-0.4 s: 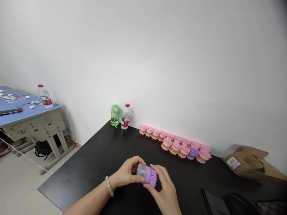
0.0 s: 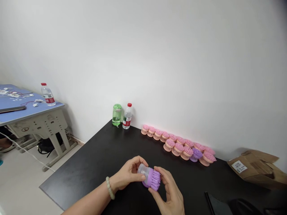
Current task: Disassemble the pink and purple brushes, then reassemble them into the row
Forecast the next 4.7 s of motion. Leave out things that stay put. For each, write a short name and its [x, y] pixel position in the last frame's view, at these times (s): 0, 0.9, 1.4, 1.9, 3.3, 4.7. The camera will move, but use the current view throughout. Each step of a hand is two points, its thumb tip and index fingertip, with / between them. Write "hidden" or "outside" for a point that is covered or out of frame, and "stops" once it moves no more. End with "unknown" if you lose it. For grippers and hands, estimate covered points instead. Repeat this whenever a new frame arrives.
purple bristle brush head: [153, 179] [158, 176] [157, 176] [157, 177] [140, 168] [140, 169]
round purple brush cap: [145, 184] [145, 184] [145, 184] [145, 184] [151, 176] [151, 180]
left hand: [148, 180]/[147, 168] [147, 172]/[147, 166] [146, 174]/[148, 164] [147, 176]/[148, 161] [149, 183]/[142, 166] [148, 180]/[142, 171]
right hand: [152, 185]/[155, 170] [156, 179]/[158, 169] [157, 179]/[161, 168] [155, 181]/[161, 167] [150, 181]/[153, 165] [149, 185]/[151, 172]

